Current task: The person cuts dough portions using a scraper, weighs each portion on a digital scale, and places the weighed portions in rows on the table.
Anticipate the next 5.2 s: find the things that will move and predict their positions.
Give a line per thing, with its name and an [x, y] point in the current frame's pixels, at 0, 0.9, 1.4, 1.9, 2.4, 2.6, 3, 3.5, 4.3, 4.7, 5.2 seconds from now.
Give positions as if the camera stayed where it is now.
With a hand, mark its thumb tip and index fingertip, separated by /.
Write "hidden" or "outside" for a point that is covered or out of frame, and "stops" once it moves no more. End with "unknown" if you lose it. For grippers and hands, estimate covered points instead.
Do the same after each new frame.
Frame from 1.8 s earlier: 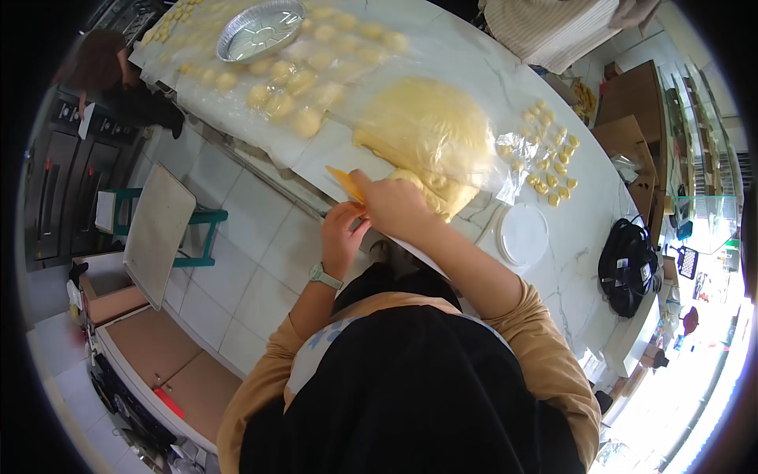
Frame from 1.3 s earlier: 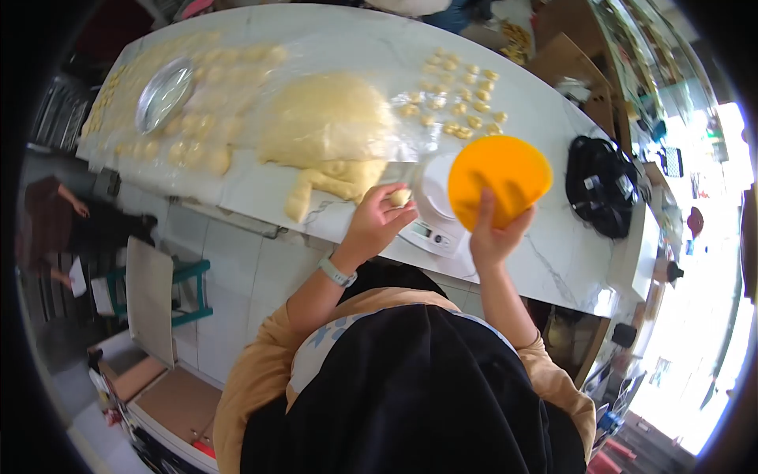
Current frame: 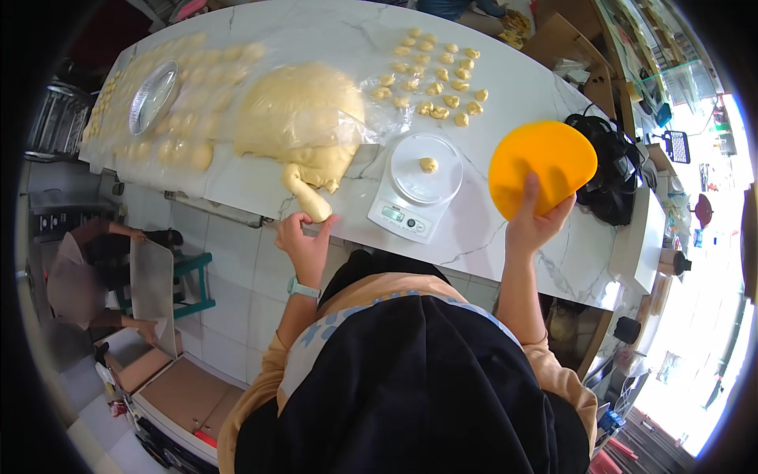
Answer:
orange dough scraper: [541, 169] [392, 170] [513, 175] [471, 152] [290, 278] [362, 233] [554, 220] [596, 215] [269, 209] [311, 204] [501, 156]
small dough portion: [428, 165] [431, 166] [432, 167] [430, 166] [428, 164] [428, 164] [497, 82] [482, 82] stops
small dough portion: hidden hidden hidden hidden hidden hidden hidden hidden hidden [323, 242] [418, 172]
long dough strip: [307, 196] [303, 192] [303, 192] [303, 192] [303, 192] [303, 192] [303, 192] [303, 192] [294, 182] [297, 192] [297, 192]
left hand: [330, 219]/[307, 213] [360, 223]/[354, 219] [431, 168]/[434, 154] [327, 225]/[309, 227] [339, 216]/[332, 210] [404, 182]/[409, 173] [498, 84]/[500, 80] [438, 128]/[439, 117] [311, 224]/[296, 223] [335, 233]/[322, 226] [418, 181]/[413, 161]
right hand: [534, 176]/[557, 172] [392, 188]/[407, 169] [505, 183]/[528, 175] [459, 168]/[477, 152] [320, 281]/[309, 267] [365, 246]/[369, 233] [542, 229]/[566, 227] [589, 220]/[606, 221] [292, 210]/[278, 195] [330, 216]/[328, 198] [496, 167]/[513, 156]

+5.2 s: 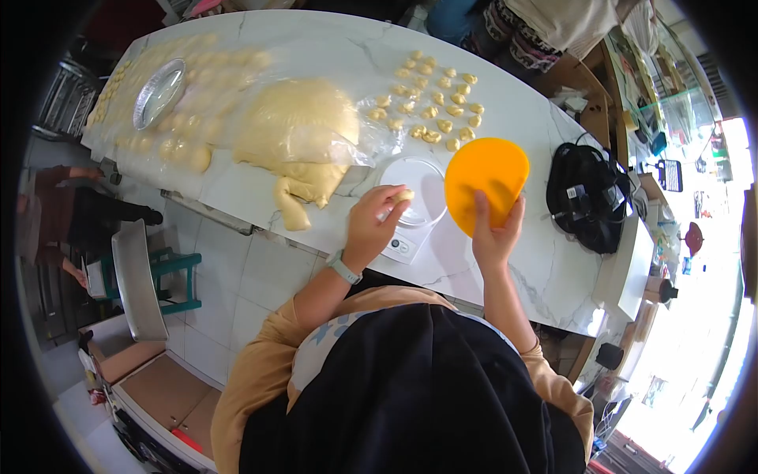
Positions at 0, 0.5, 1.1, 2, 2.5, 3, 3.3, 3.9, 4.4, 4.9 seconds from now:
orange dough scraper: [486, 184] [320, 210] [468, 188] [463, 185] [358, 217] [377, 212] [474, 194] [499, 198] [513, 198] [521, 219]
small dough portion: [404, 196] [333, 239] [389, 192] stops
left hand: [404, 203]/[400, 184] [338, 246]/[332, 237] [371, 203]/[376, 194] [360, 204]/[362, 196] [336, 247]/[330, 239] [335, 226]/[332, 220] [388, 200]/[389, 187] [312, 233]/[306, 228] [333, 253]/[327, 234] [334, 215]/[324, 214]
right hand: [479, 195]/[498, 184] [338, 236]/[333, 207] [463, 204]/[487, 185] [459, 201]/[482, 182] [369, 237]/[375, 208] [383, 234]/[394, 207] [470, 209]/[494, 192] [493, 210]/[515, 197] [508, 210]/[529, 199] [521, 226]/[535, 223]

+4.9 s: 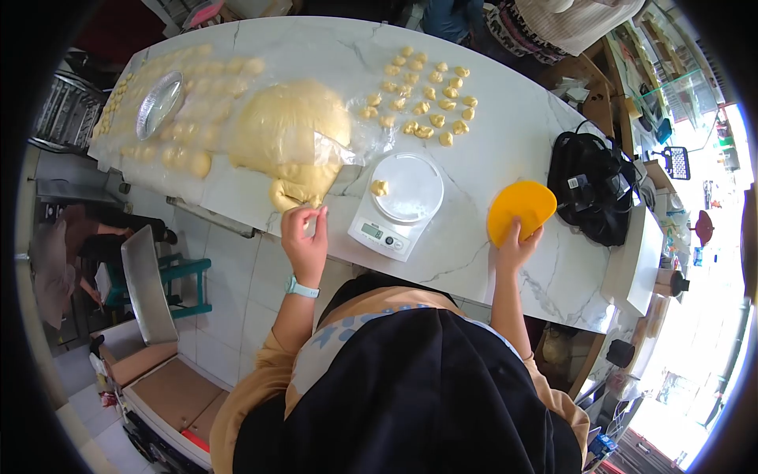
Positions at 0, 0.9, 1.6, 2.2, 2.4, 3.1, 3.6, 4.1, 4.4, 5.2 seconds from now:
orange dough scraper: [520, 212] [271, 227] [308, 214] [446, 192] [490, 201] [524, 215] [526, 223] [528, 225] [529, 224] [257, 234]
small dough portion: [379, 187] [379, 187] [379, 187] [380, 188] [379, 187] [379, 187] [429, 131] [474, 91] stops
long dough strip: [283, 199] [281, 205] [286, 209] [286, 209] [286, 209] [282, 196] [294, 200] [294, 200] [294, 200] [267, 206]
left hand: [325, 214]/[315, 213] [299, 248]/[289, 246] [327, 248]/[321, 242] [364, 195]/[367, 188] [356, 199]/[355, 190] [321, 219]/[317, 214] [428, 132]/[436, 127] [475, 87]/[479, 86] [367, 191]/[360, 185] [295, 244]/[283, 239]
right hand: [519, 219]/[534, 215] [298, 244]/[283, 225] [328, 237]/[324, 209] [439, 210]/[466, 190] [483, 214]/[509, 203] [520, 223]/[541, 218] [523, 230]/[539, 228] [524, 233]/[539, 231] [531, 230]/[541, 226] [290, 241]/[278, 230]

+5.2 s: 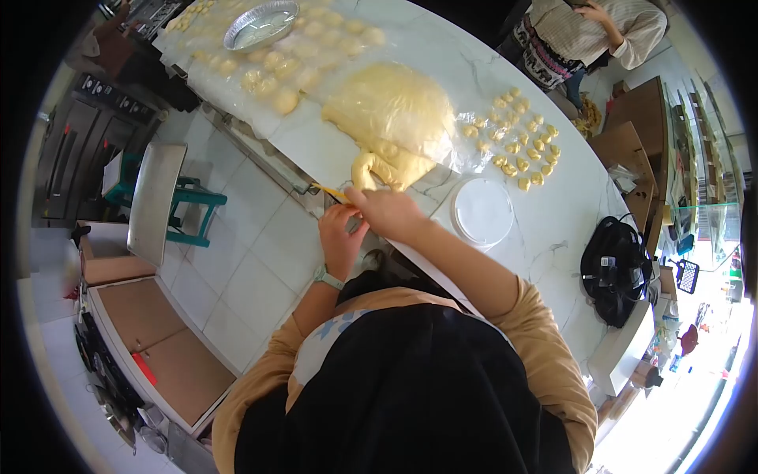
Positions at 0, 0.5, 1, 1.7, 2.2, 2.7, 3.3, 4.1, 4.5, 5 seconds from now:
orange dough scraper: [335, 194] [513, 201] [556, 250] [553, 237] [522, 222] [346, 184] [513, 225] [541, 282] [548, 270] [542, 271]
small dough portion: hidden [467, 211] [476, 207] [476, 207] [476, 207] [476, 207] [474, 208] [479, 210] [485, 208] [510, 194]
left hand: [366, 220]/[358, 210] [449, 191]/[462, 201] [381, 206]/[367, 204] [381, 212]/[373, 200] [394, 200]/[376, 202] [365, 210]/[361, 205] [462, 206]/[467, 202] [480, 200]/[485, 200] [463, 200]/[460, 195] [510, 190]/[515, 189]
right hand: [366, 215]/[358, 200] [521, 217]/[535, 210] [568, 260]/[576, 259] [561, 251]/[572, 249] [528, 239]/[547, 233] [374, 199]/[370, 181] [509, 238]/[524, 238] [546, 290]/[556, 293] [555, 273]/[562, 277] [557, 273]/[561, 276]

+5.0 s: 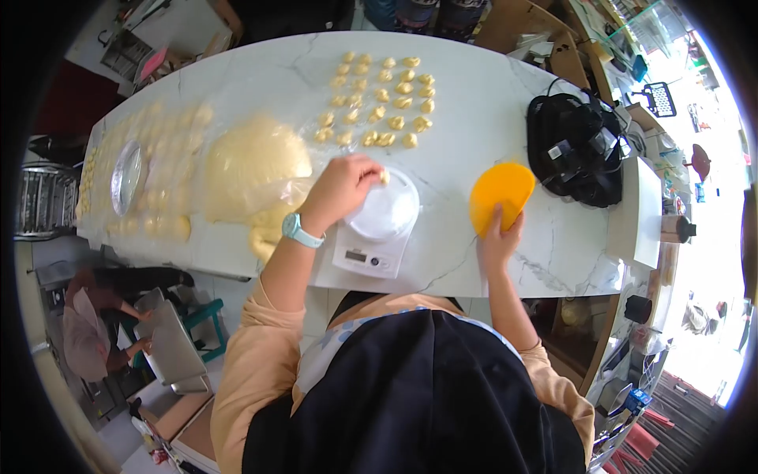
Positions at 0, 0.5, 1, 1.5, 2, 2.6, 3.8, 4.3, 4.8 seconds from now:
orange dough scraper: [500, 198] [490, 210] [479, 197] stops
small dough portion: [383, 177] [433, 64] stops
clear plastic sheet: [281, 166] [281, 166] [281, 163] [367, 80] [386, 103] stops
left hand: [375, 176]/[381, 170] [431, 60]/[434, 53] [330, 145]/[327, 135] [325, 132]/[327, 98] [358, 156]/[346, 130] [370, 108]/[357, 99] [393, 74]/[411, 65] [384, 102]/[407, 97] [375, 133]/[396, 131]
right hand: [500, 207]/[509, 204] [500, 211]/[509, 208] [473, 162]/[486, 144] [399, 69]/[404, 61] [474, 101]/[486, 87] [477, 100]/[483, 90] [479, 98]/[487, 89] stops

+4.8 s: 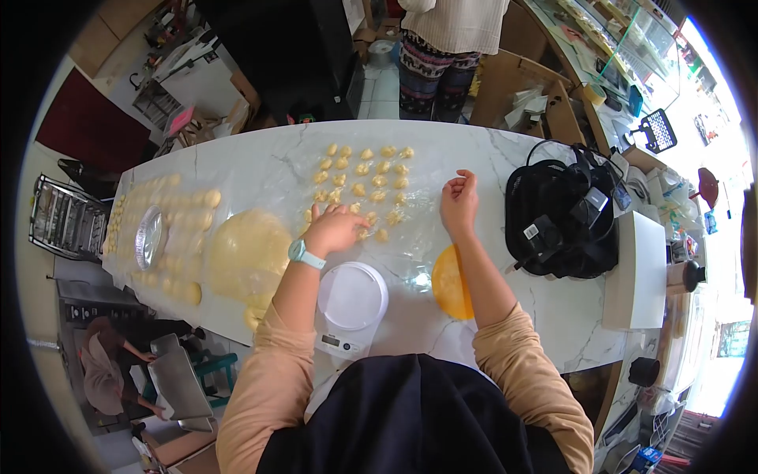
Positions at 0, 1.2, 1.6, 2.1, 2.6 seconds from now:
orange dough scraper: [450, 283] [450, 283] [459, 272] [463, 268] [460, 277]
left hand: [345, 232]/[366, 227] [333, 250]/[338, 246] [289, 337]/[262, 332] [261, 345]/[245, 328] [229, 327]/[239, 313]
right hand: [449, 186]/[458, 173] [451, 183]/[459, 174] [444, 299]/[474, 263] [447, 295]/[472, 273] [440, 304]/[460, 294]

